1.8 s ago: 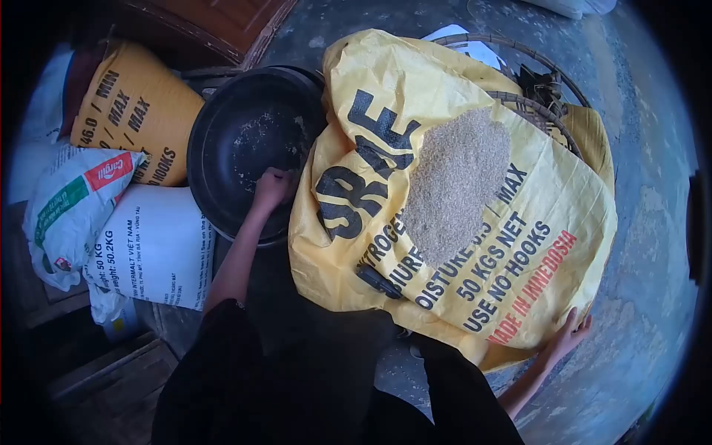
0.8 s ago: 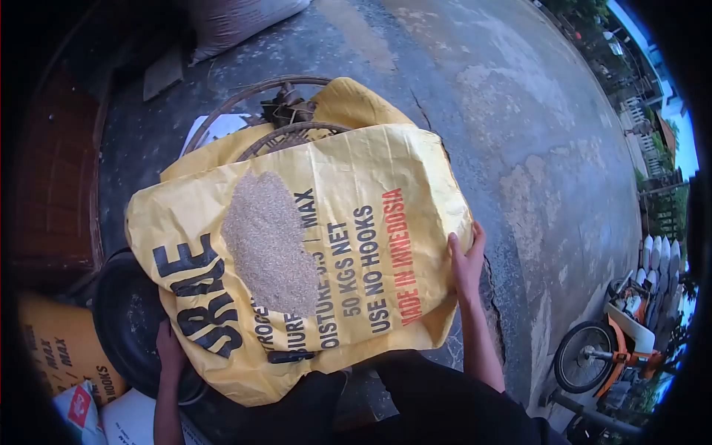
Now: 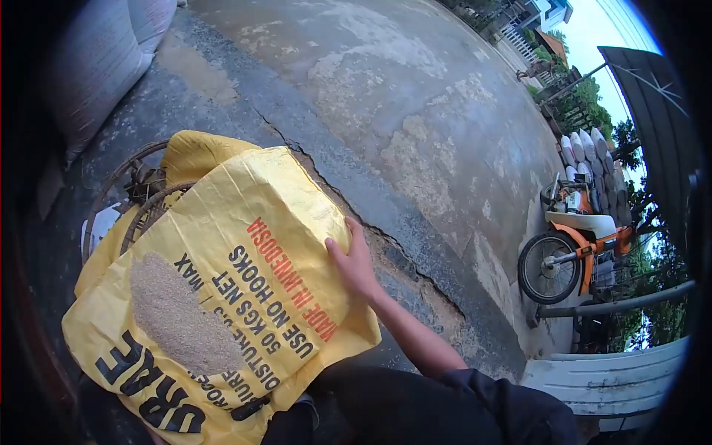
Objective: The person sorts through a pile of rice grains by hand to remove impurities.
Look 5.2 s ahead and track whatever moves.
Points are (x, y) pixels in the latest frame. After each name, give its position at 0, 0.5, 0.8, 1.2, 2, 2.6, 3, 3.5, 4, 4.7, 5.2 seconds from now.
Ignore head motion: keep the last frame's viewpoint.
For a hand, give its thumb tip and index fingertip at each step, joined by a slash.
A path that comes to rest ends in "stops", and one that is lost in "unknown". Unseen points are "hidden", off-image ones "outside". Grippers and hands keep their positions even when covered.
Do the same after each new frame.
handful of rice grains: hidden (129, 433) (136, 408) (251, 295) (201, 281) stops
left hand: (138, 363)/(144, 364) (111, 419)/(121, 431) (112, 385)/(128, 406) (241, 267)/(266, 276) (216, 317)/(256, 304) (232, 331)/(271, 318) (230, 333)/(260, 318) (229, 333)/(270, 319) stops
right hand: (329, 241)/(349, 219) (331, 240)/(350, 215) (311, 253)/(325, 218) (302, 261)/(316, 226) (262, 264)/(258, 254) (254, 259)/(253, 252) (264, 331)/(266, 322) (244, 245)/(246, 237) (248, 267)/(251, 262) (267, 254)/(271, 251) (266, 252)/(271, 251)

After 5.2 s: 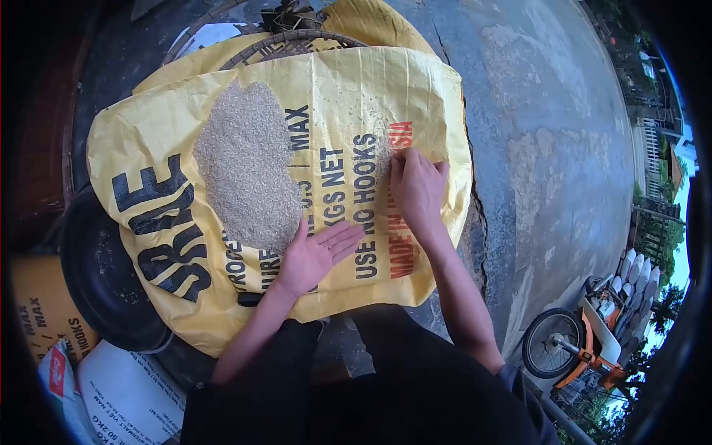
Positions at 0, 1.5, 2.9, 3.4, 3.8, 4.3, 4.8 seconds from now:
right hand: (396, 159)/(402, 161) (381, 169)/(386, 167) (380, 203)/(385, 198) (378, 186)/(384, 186) (357, 212)/(365, 210) (390, 174)/(397, 173) (390, 178)/(397, 177)

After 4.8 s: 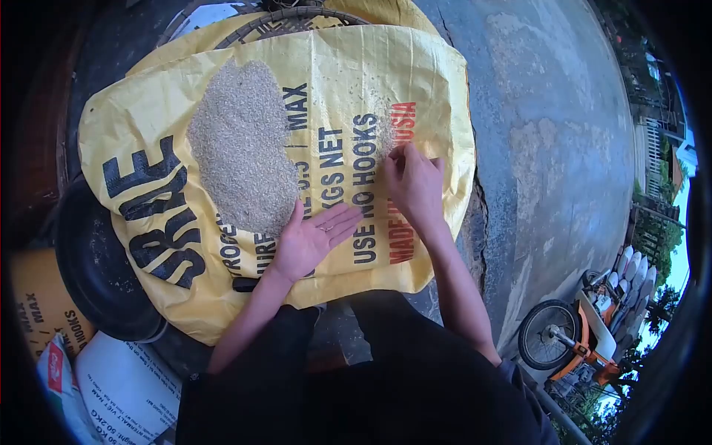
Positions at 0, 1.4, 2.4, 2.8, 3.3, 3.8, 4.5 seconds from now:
right hand: (391, 160)/(398, 160) (391, 126)/(398, 124) (392, 103)/(397, 100) (392, 104)/(398, 102) (349, 225)/(354, 223) (343, 231)/(345, 223) (345, 232)/(347, 222)

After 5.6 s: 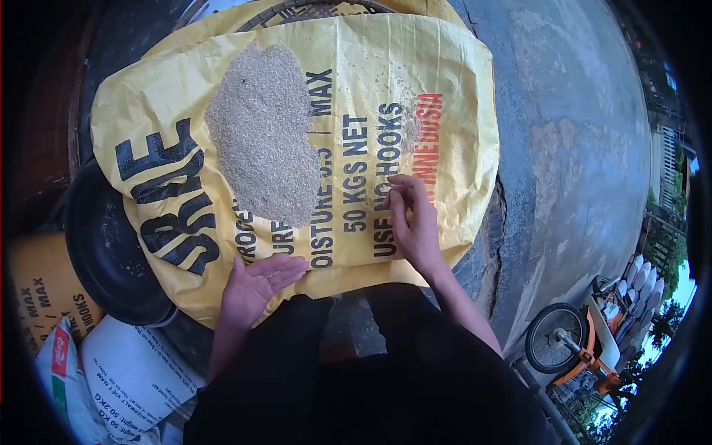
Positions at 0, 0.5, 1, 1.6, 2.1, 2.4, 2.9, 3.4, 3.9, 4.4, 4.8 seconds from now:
left hand: (232, 255)/(288, 258) (224, 346)/(234, 356) (247, 343)/(249, 339) (429, 150)/(439, 116) (428, 144)/(442, 115) (438, 177)/(463, 157) (417, 137)/(427, 102) (371, 86)/(351, 54) (340, 75)/(299, 45) (403, 174)/(392, 127) (312, 129)/(260, 96)
right hand: (392, 196)/(392, 181) (410, 154)/(440, 125) (395, 157)/(433, 125) (393, 236)/(439, 202) (387, 204)/(409, 180) (389, 199)/(405, 174) (373, 202)/(406, 179) (383, 216)/(410, 193) (379, 246)/(421, 205) unknown

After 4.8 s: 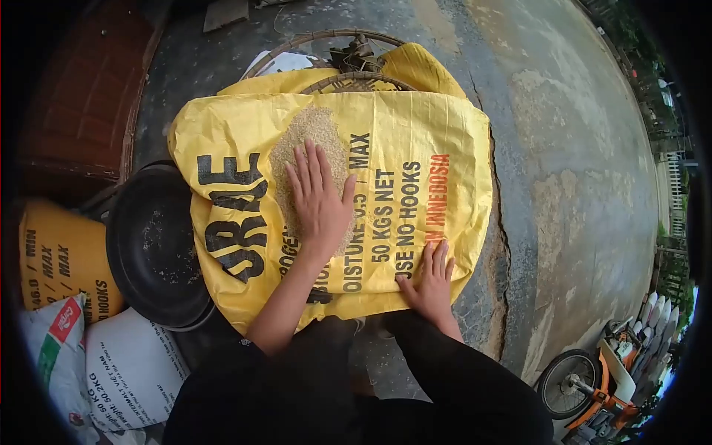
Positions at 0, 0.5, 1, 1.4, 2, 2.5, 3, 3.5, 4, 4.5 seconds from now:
pile of rice grains: (310, 178) (312, 179) (329, 179) (338, 178) (334, 179) (325, 177) (329, 181) (323, 179) (318, 176) (321, 181)
left hand: (354, 177)/(319, 147) (351, 161)/(312, 137) (437, 209)/(426, 173) (456, 222)/(459, 189) (429, 183)/(427, 155) (380, 157)/(368, 132) (370, 176)/(362, 148) (312, 233)/(308, 204) (246, 293)/(226, 267) (160, 303)/(138, 312)

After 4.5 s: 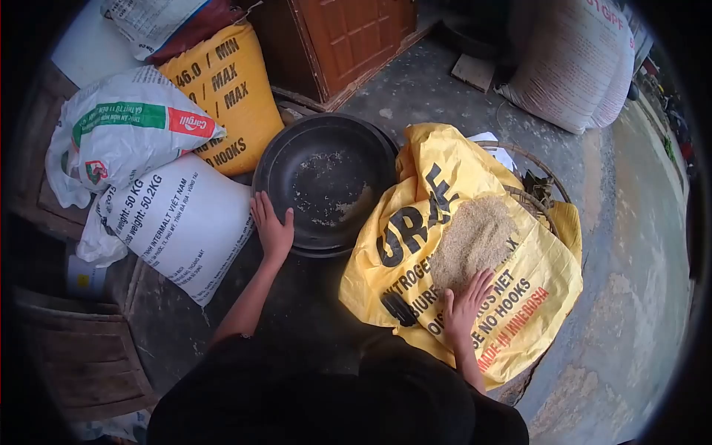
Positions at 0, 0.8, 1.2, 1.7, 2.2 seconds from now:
handful of rice grains: (358, 204) (359, 200) (359, 203) (449, 214) (522, 288)
left hand: (286, 209)/(260, 195) (366, 198)/(364, 196) (366, 185)/(361, 194) (455, 183)/(442, 201) (535, 276)/(528, 284)
right hand: (450, 290)/(481, 272) (473, 317)/(499, 310) stops

